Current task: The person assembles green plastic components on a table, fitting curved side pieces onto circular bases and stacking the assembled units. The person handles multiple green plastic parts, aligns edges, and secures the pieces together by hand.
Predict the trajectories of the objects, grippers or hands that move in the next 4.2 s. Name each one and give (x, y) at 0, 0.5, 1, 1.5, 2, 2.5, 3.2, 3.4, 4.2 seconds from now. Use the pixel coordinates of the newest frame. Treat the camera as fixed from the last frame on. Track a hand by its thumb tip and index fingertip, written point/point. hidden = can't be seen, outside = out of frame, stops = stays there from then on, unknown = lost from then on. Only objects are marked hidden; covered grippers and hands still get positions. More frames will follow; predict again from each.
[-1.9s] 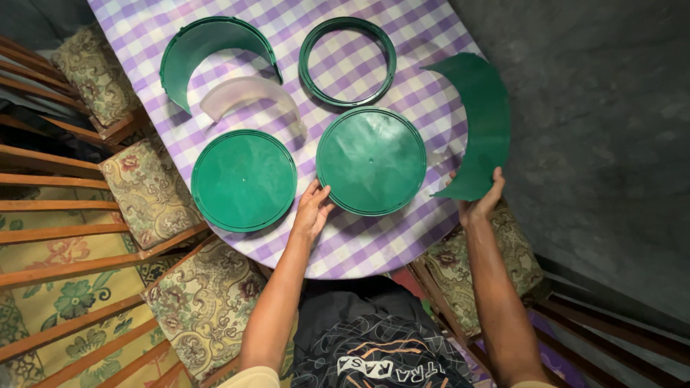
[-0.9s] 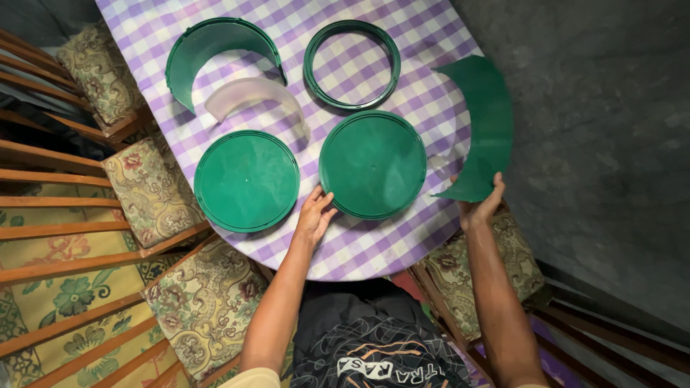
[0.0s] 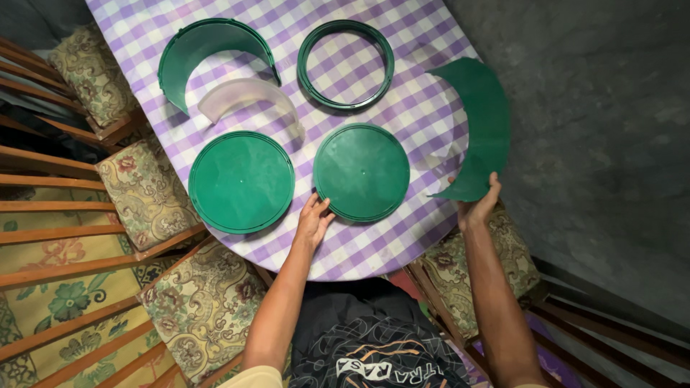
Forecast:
green round plastic base: (361, 172) (363, 181) (389, 195) (392, 197) (377, 189) (378, 194) (375, 196) (375, 196) (367, 194)
green curved side panel: (487, 126) (469, 131) (472, 138) (477, 145) (434, 152) (416, 142) (417, 141) (416, 139) (403, 147)
left hand: (327, 200)/(326, 189) (344, 216)/(337, 211) (364, 217)/(354, 219) (352, 177)/(345, 171) (334, 191)/(328, 184) (332, 188)/(322, 176) (335, 173)/(334, 163) (338, 173)/(338, 164) (328, 172)/(332, 152)
right hand: (496, 175)/(473, 167) (482, 174)/(462, 169) (488, 180)/(467, 176) (490, 187)/(472, 179) (456, 187)/(447, 175) (444, 178)/(437, 169) (447, 180)/(438, 172) (447, 178)/(437, 171) (431, 180)/(432, 167)

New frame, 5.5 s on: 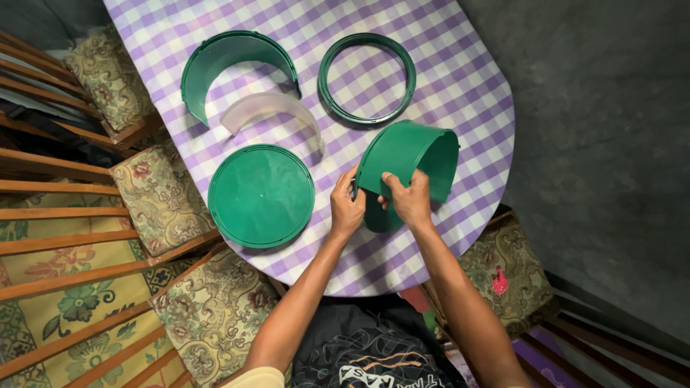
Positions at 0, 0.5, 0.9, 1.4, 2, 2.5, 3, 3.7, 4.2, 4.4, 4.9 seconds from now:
green round plastic base: (378, 213) (381, 212) (379, 210) (380, 212) (415, 160) (404, 166) (378, 139) (375, 139) (382, 142) (378, 140) (362, 151)
green curved side panel: (415, 143) (418, 142) (420, 137) (423, 138) (405, 135) (384, 142) (409, 133) (405, 131) (409, 137) (404, 136) (389, 149)
left hand: (363, 185)/(361, 162) (366, 185)/(363, 163) (363, 186)/(361, 160) (363, 188)/(362, 161) (359, 186)/(362, 164) (358, 171)/(361, 158) (375, 178)/(371, 158) (374, 177)/(368, 156) (375, 178)/(373, 160) (368, 170)/(372, 161) (362, 165)/(363, 156)
right hand: (385, 173)/(383, 178) (388, 170)/(388, 173) (385, 165)/(385, 171) (385, 165)/(386, 168) (380, 179)/(381, 175) (378, 207)/(382, 180) (399, 165)/(406, 148) (394, 158)/(401, 154) (396, 159)/(402, 155) (394, 170)/(399, 164) (384, 194)/(390, 166)

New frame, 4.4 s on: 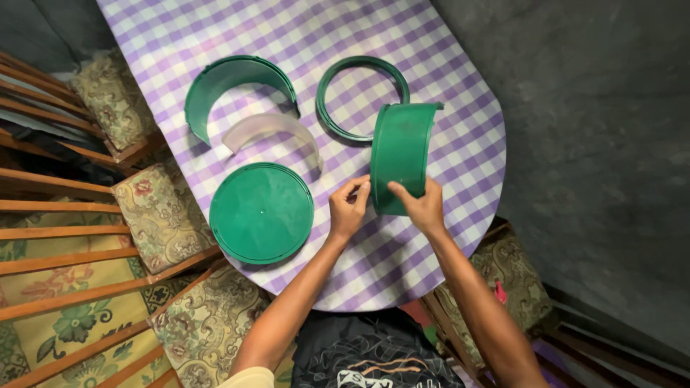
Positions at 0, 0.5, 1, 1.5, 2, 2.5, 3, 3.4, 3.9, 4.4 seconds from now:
green round plastic base: (375, 155) (360, 166) (364, 164) (366, 161) (365, 162) (376, 157) (379, 156) (379, 160) (385, 162) (388, 159)
green curved side panel: (400, 151) (386, 164) (391, 164) (392, 160) (389, 161) (396, 190) (399, 198) (404, 200) (427, 187) (432, 188)
left hand: (366, 184)/(370, 176) (360, 179)/(360, 171) (362, 190)/(358, 168) (364, 192)/(360, 164) (365, 187)/(362, 168) (365, 182)/(361, 169) (367, 183)/(363, 168) (366, 185)/(362, 168) (371, 189)/(361, 169) (370, 183)/(365, 164)
right hand: (391, 184)/(396, 178) (382, 207)/(387, 180) (386, 182)/(394, 161) (384, 181)/(394, 162) (382, 187)/(391, 167) (391, 189)/(396, 174) (391, 179)/(394, 178) (385, 185)/(391, 176) (383, 183)/(387, 172) (380, 179)/(386, 167)

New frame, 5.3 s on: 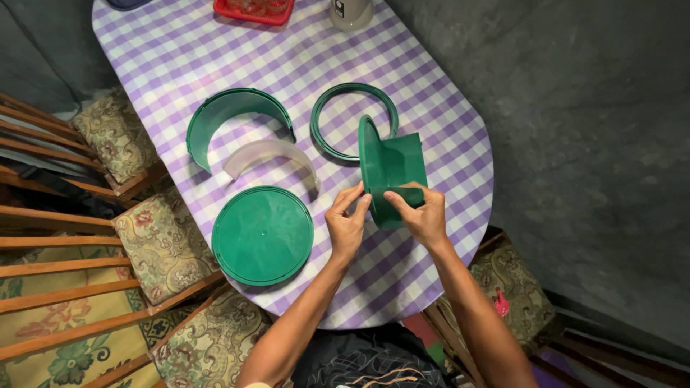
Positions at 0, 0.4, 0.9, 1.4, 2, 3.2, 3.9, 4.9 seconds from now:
green round plastic base: (371, 164) (382, 151) (384, 154) (389, 150) (369, 171) (391, 225) (385, 238) (387, 239)
green curved side panel: (401, 176) (437, 160) (450, 161) (456, 159) (415, 129) (417, 181) (405, 193) (401, 195)
left hand: (367, 198)/(363, 183) (357, 191)/(357, 185) (363, 191)/(364, 201) (362, 189)/(366, 194) (367, 219)/(366, 212) (356, 208)/(350, 190) (352, 203)/(346, 195) (352, 202)/(354, 194)
right hand: (388, 194)/(391, 195) (383, 217)/(384, 208) (384, 224)/(383, 214) (382, 222)/(383, 215) (427, 194)/(444, 180) (445, 202)/(440, 190) (434, 208)/(436, 207) (437, 202)/(435, 212)

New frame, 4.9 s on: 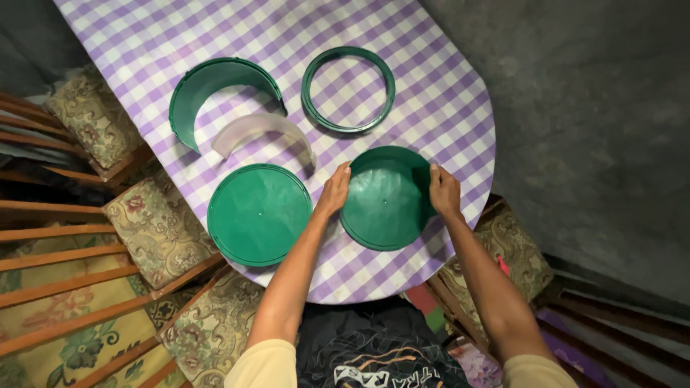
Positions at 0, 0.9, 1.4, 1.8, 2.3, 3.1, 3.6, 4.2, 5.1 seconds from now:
green curved side panel: (397, 160) (418, 168) (399, 164) stops
translucent curved plastic panel: (266, 125) (265, 128) (262, 122) (249, 123) (251, 138) (385, 177) (395, 234) (383, 247) (381, 242)
left hand: (346, 170)/(349, 162) (321, 156)/(311, 152) (312, 163)/(304, 159) (295, 155)/(289, 153) (212, 133)/(220, 128) (328, 166)/(339, 159) (343, 195)/(352, 197) (328, 220)/(328, 204) (350, 217)/(338, 202)
right hand: (434, 166)/(432, 177) (390, 167)/(394, 155) (371, 146)/(375, 135) (356, 142)/(359, 127) (347, 142)/(352, 120) (433, 153)/(427, 143) (454, 189)/(432, 187) (436, 223)/(425, 215) (427, 220)/(427, 216)

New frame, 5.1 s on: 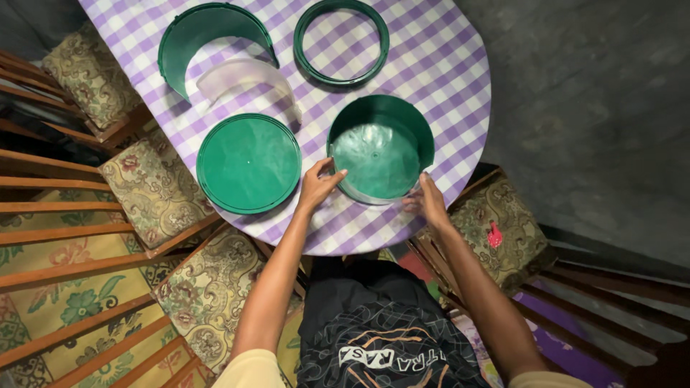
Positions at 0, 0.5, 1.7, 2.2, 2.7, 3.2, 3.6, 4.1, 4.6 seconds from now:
left hand: (344, 173)/(332, 158) (345, 172)/(334, 156) (346, 177)/(326, 156) (344, 175)/(334, 161) (341, 176)/(337, 160) (344, 178)/(336, 163) (341, 180)/(329, 163) (349, 185)/(333, 162) (353, 188)/(334, 168)
right hand: (424, 175)/(424, 174) (423, 166)/(423, 170) (418, 177)/(417, 185) (416, 172)/(413, 180) (412, 177)/(409, 182) (417, 174)/(416, 182) (415, 178)/(415, 184) (419, 188)/(413, 191) (427, 185)/(421, 201)

